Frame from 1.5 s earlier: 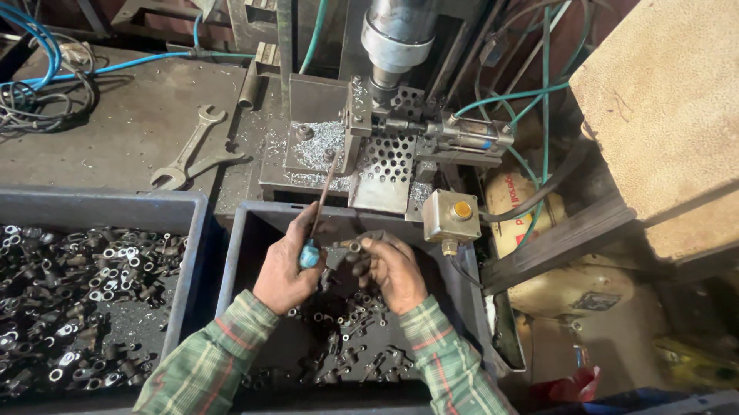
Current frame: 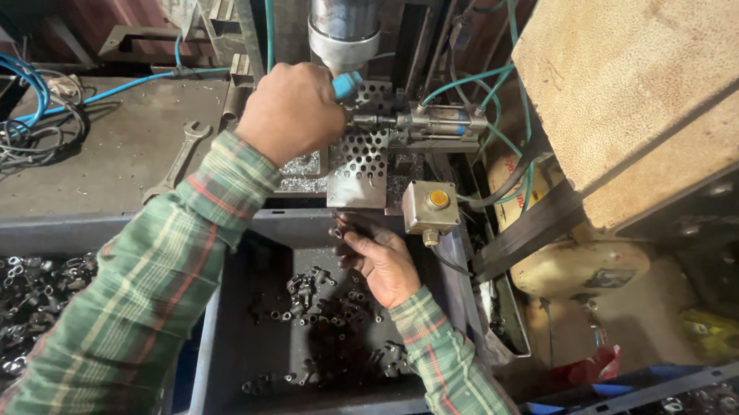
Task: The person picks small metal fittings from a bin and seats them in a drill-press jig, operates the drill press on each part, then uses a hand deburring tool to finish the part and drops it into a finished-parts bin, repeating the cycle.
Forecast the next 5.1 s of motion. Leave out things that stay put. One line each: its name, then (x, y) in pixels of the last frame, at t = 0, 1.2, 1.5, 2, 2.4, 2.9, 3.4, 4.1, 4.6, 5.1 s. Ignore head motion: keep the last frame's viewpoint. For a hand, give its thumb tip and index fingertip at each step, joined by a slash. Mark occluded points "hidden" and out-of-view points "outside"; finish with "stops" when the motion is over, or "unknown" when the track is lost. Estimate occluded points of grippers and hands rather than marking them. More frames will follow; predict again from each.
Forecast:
blue-handled deburring tool: (344, 85) (252, 215) (83, 332) (96, 357) (93, 359) (94, 357) (93, 357) (66, 350) (43, 259) (42, 260)
small metal fitting: (339, 231) (349, 216) (361, 177) (381, 138) (369, 128) (360, 113) (353, 116) stops
left hand: (334, 107)/(324, 105) (269, 230)/(262, 211) (113, 328)/(102, 320) (117, 354)/(102, 338) (115, 354)/(100, 345) (115, 351)/(98, 338) (115, 351)/(99, 336) (100, 354)/(98, 340) (74, 256)/(53, 249) (77, 278)/(59, 265)
right hand: (351, 236)/(342, 219) (360, 232)/(356, 216) (363, 190)/(363, 172) (383, 145)/(388, 132) (374, 140)/(377, 127) (359, 120)/(364, 116) (377, 146)/(383, 146) (418, 206)/(438, 184) (409, 272)/(428, 235) (397, 292)/(400, 268)

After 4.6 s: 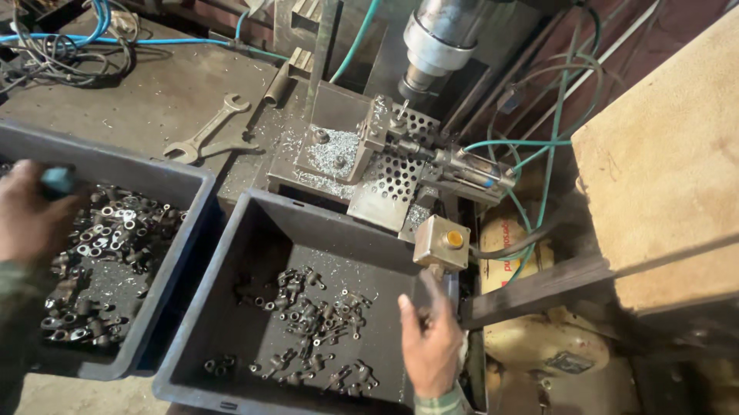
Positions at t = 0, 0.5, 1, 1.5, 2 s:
blue-handled deburring tool: (58, 181) (53, 182) (48, 182) (235, 219) (293, 239)
small metal fitting: hidden hidden hidden (290, 233) (343, 236)
left hand: (88, 188)/(70, 175) (74, 209)/(62, 191) (79, 195)/(65, 175) (271, 236)/(257, 225) (306, 261)/(300, 211)
right hand: (402, 301)/(429, 273) (381, 317)/(390, 295) (387, 314)/(394, 296) (327, 273)/(339, 238) (353, 250)/(352, 238)

